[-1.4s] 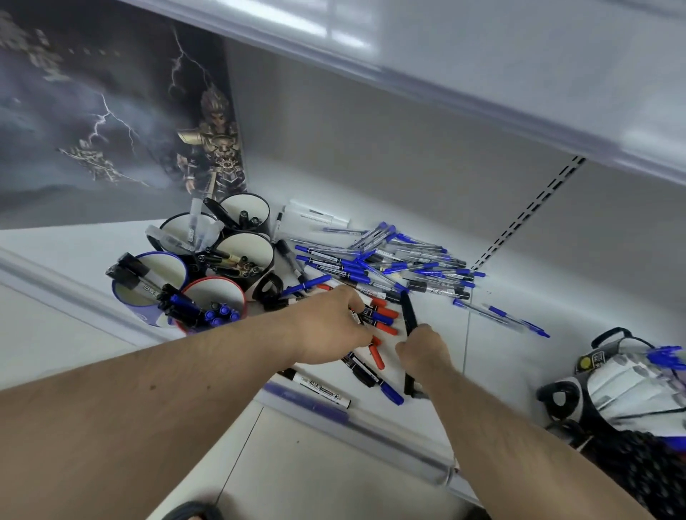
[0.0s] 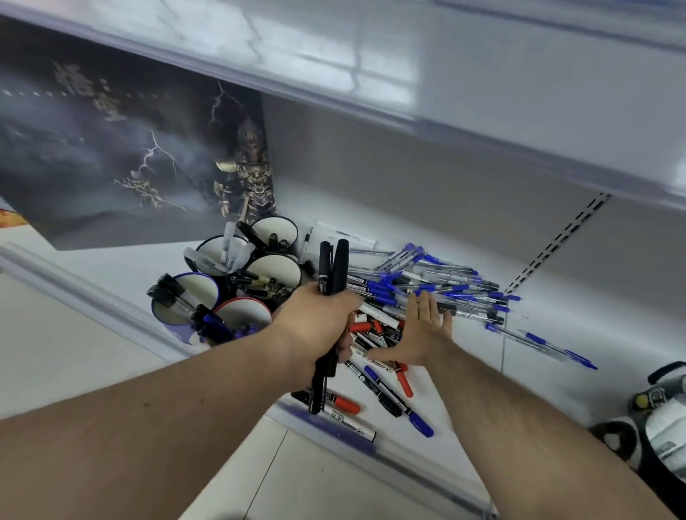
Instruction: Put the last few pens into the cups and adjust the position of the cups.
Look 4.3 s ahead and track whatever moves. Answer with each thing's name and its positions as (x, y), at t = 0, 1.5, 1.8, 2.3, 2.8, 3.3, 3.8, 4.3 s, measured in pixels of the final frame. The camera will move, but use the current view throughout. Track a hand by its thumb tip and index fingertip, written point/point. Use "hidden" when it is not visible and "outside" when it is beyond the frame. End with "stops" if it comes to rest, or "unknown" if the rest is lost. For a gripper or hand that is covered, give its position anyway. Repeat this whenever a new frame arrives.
bunch of red, blue and black markers: (370, 327) (381, 328) (364, 351) (299, 298) (258, 281) (187, 361) (52, 273) (4, 270)
thick silver marker: hidden (401, 256) (360, 271) (289, 239) (292, 260) (235, 370) (264, 290) (188, 264)
long black pen: (334, 316) (340, 321) (349, 376) hidden hidden hidden (78, 262) (32, 247)
blue ballpoint pen: hidden hidden hidden hidden hidden (189, 307) (22, 245) outside
left hand: (358, 299)/(353, 308) (404, 291)/(375, 316) (411, 299)/(396, 306) (330, 248)/(314, 255) (334, 297)/(327, 268) (253, 407)/(280, 374) (113, 299)/(111, 278) (54, 268)/(49, 254)
right hand: (366, 355)/(414, 292) (361, 337)/(364, 323) (348, 401)/(337, 355) (419, 349)/(396, 344) (353, 293)/(362, 255) (237, 293)/(270, 253) (295, 262)/(323, 240) (200, 238)/(201, 228)

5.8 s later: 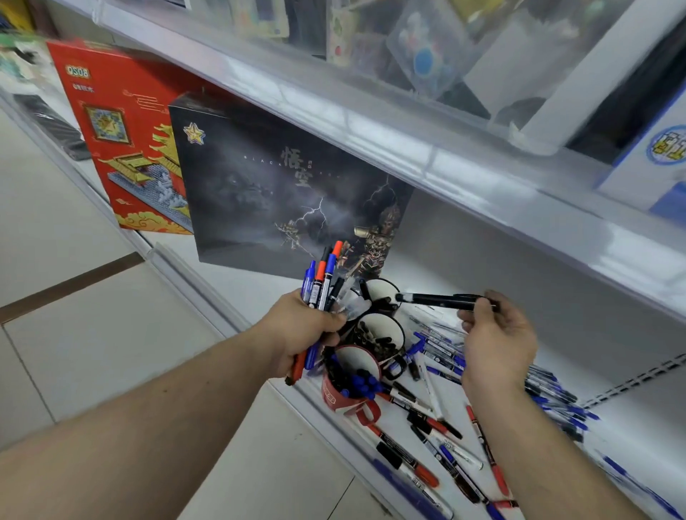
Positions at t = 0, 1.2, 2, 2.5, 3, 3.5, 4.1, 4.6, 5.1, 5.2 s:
bunch of red, blue and black markers: (318, 309) (381, 331) (491, 417) (512, 446) (497, 399) (487, 374) (511, 397) (452, 422) (319, 322) (317, 319)
small bunch of black twin-tip markers: hidden (391, 344) (506, 429) (559, 455) (597, 412) (523, 367) (541, 369) (501, 427) (431, 361) (407, 354)
blue ballpoint pen: (308, 289) (372, 305) (488, 384) (518, 395) (495, 357) (467, 332) (482, 357) (462, 385) (311, 301) (312, 296)
left hand: (340, 324)/(334, 314) (402, 363)/(415, 340) (506, 479)/(531, 457) (555, 472)/(586, 490) (542, 423)/(568, 418) (535, 379)/(537, 377) (545, 395)/(572, 405) (489, 442)/(500, 445) (345, 307)/(355, 314) (344, 303)/(351, 312)
right hand: (480, 303)/(483, 292) (436, 285)/(418, 297) (548, 352)/(518, 370) (582, 388)/(563, 406) (638, 389)/(632, 396) (560, 400)/(539, 404) (553, 401)/(526, 452) (515, 379)/(521, 380) (448, 343)/(453, 342) (423, 336)/(427, 334)

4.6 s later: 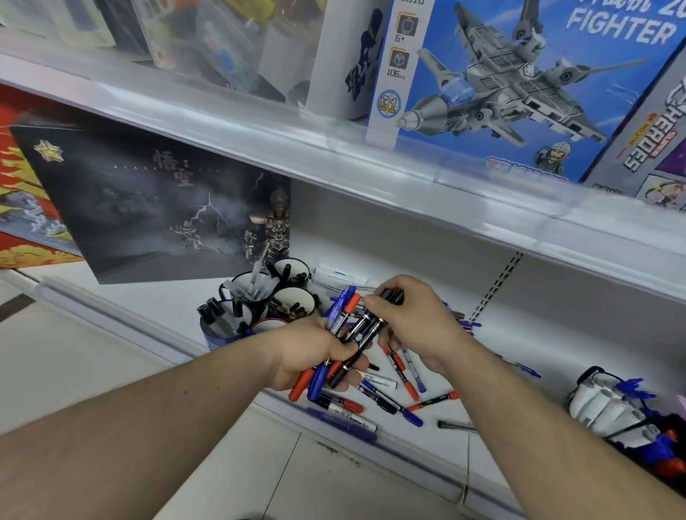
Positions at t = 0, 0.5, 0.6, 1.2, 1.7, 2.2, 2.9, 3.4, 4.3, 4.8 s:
bunch of red, blue and black markers: (330, 343) (212, 298) (211, 296) (227, 292) (246, 274) (271, 256) (288, 282) (267, 328) (281, 331) (287, 332)
small bunch of black twin-tip markers: (364, 335) (319, 307) (302, 308) hidden hidden hidden hidden hidden hidden hidden
blue ballpoint pen: (333, 313) (199, 282) (200, 277) (219, 270) (223, 252) (248, 277) (200, 260) (205, 263) (308, 296) (487, 329)
left hand: (357, 348)/(367, 349) (233, 280)/(242, 284) (232, 277)/(239, 283) (251, 275)/(254, 284) (232, 227)/(254, 254) (274, 256)/(287, 235) (213, 248)/(222, 247) (218, 266)/(222, 274) (301, 322)/(325, 294) (468, 355)/(469, 328)
right hand: (366, 296)/(373, 297) (329, 289)/(332, 287) (311, 290)/(315, 287) (265, 327)/(269, 332) (259, 306)/(262, 304) (293, 299)/(291, 294) (311, 301)/(308, 279) (297, 318)/(285, 316) (338, 294)/(324, 296) (509, 313)/(509, 306)

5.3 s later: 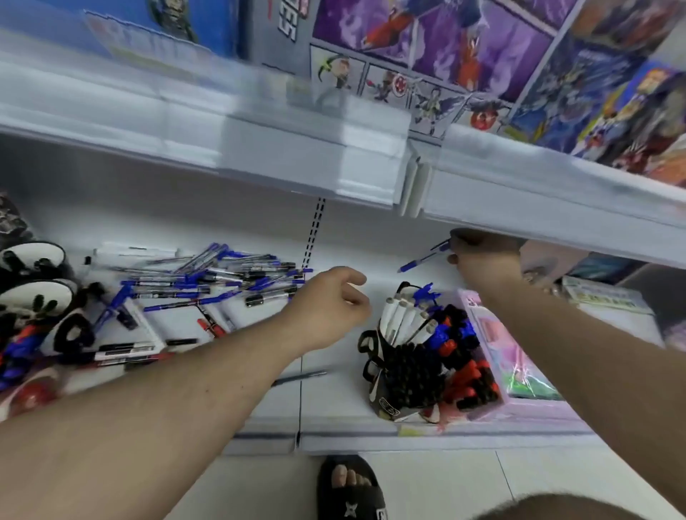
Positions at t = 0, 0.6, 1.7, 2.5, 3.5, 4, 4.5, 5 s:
blue ballpoint pen: (431, 255) (417, 291) hidden hidden hidden hidden hidden hidden
bunch of mixed pens and white markers: (190, 380) (190, 380) (190, 380) (163, 381) (209, 367) (239, 306) (222, 305) (206, 308)
left hand: (369, 304)/(367, 280) (357, 296)/(354, 280) (221, 321)/(229, 302) (115, 331)/(126, 313) (111, 336)/(123, 315) (148, 329)/(153, 315) (139, 356)/(150, 357) (131, 340)/(104, 355)
right hand: (452, 240)/(448, 244) (434, 281)/(430, 294) (314, 377)/(302, 364) (119, 429)/(156, 342) (212, 374)/(180, 344) (213, 305)/(222, 285) (185, 291)/(194, 285) (179, 267)/(167, 278)

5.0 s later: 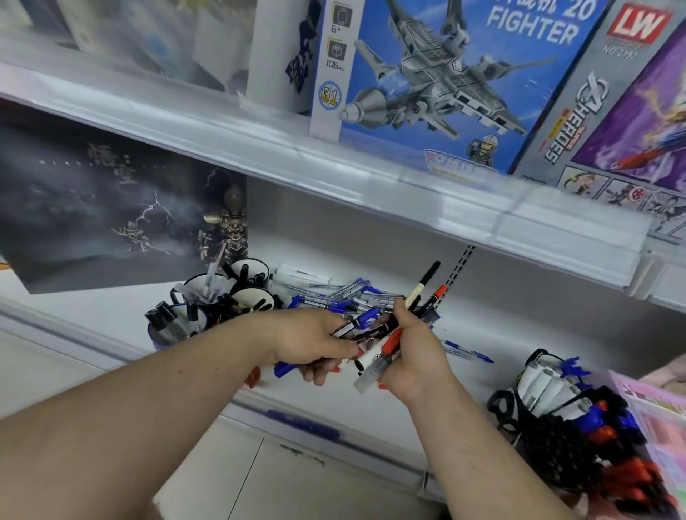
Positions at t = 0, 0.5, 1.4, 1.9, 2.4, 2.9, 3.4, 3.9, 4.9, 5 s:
bunch of mixed pens and white markers: (386, 335) (349, 337) (293, 328) (277, 327) (273, 332) (252, 316) (230, 318) (228, 321) (296, 305) (309, 302)
solid blue marker: (303, 426) (303, 426) (303, 426) (303, 426) (306, 426) (287, 417) (271, 401) (268, 395) (389, 322) (401, 326)
left hand: (358, 348)/(345, 355) (402, 317)/(380, 329) (311, 298)/(309, 307) (303, 312)/(297, 322) (308, 317)/(302, 324) (282, 299)/(277, 306) (263, 302)/(256, 307) (264, 310)/(260, 315) (329, 270)/(336, 280) (341, 271)/(348, 279)
right hand: (385, 299)/(374, 306) (345, 344)/(326, 333) (347, 322)/(349, 332) unknown

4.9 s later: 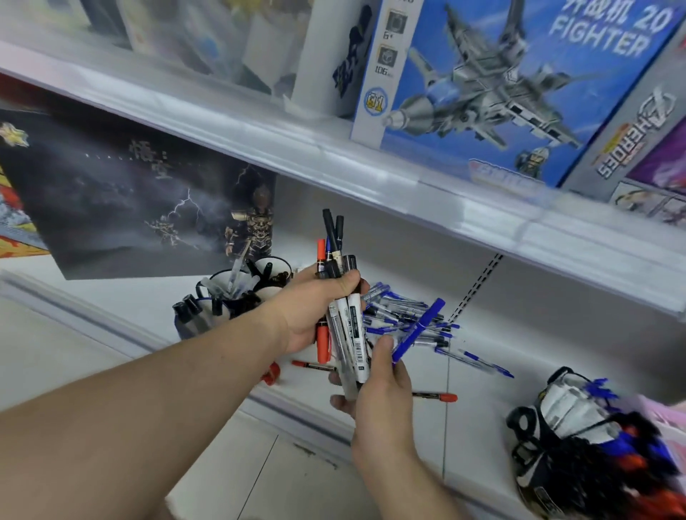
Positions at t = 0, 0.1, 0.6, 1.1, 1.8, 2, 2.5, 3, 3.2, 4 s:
bunch of mixed pens and white markers: (341, 311) (352, 307) (395, 345) (433, 410) (490, 436) (495, 431) (567, 421) (547, 415) (546, 417) (567, 432)
solid blue marker: (418, 330) (433, 336) (503, 336) (515, 354) (666, 406) outside outside outside (640, 490) outside
pair of white markers with black caps: (357, 327) (366, 320) (408, 355) (440, 428) (520, 455) (540, 465) outside (652, 500) hidden hidden
thin black marker: hidden hidden hidden hidden hidden (541, 403) (592, 391) (567, 386) (566, 383) (601, 393)
left hand: (360, 274)/(366, 285) (372, 276)/(378, 284) (419, 348)/(426, 357) (471, 417)/(473, 424) (556, 462)/(527, 465) (548, 454)/(535, 470) (584, 447)/(590, 456) (574, 437)/(571, 436) (571, 436)/(574, 435) (598, 455)/(606, 448)
right hand: (384, 334)/(360, 338) (393, 336)/(368, 344) (455, 341)/(438, 352) (470, 356)/(479, 325) (556, 395)/(560, 406) (596, 412)/(594, 426) outside outside outside/(642, 495) (613, 406)/(602, 405)

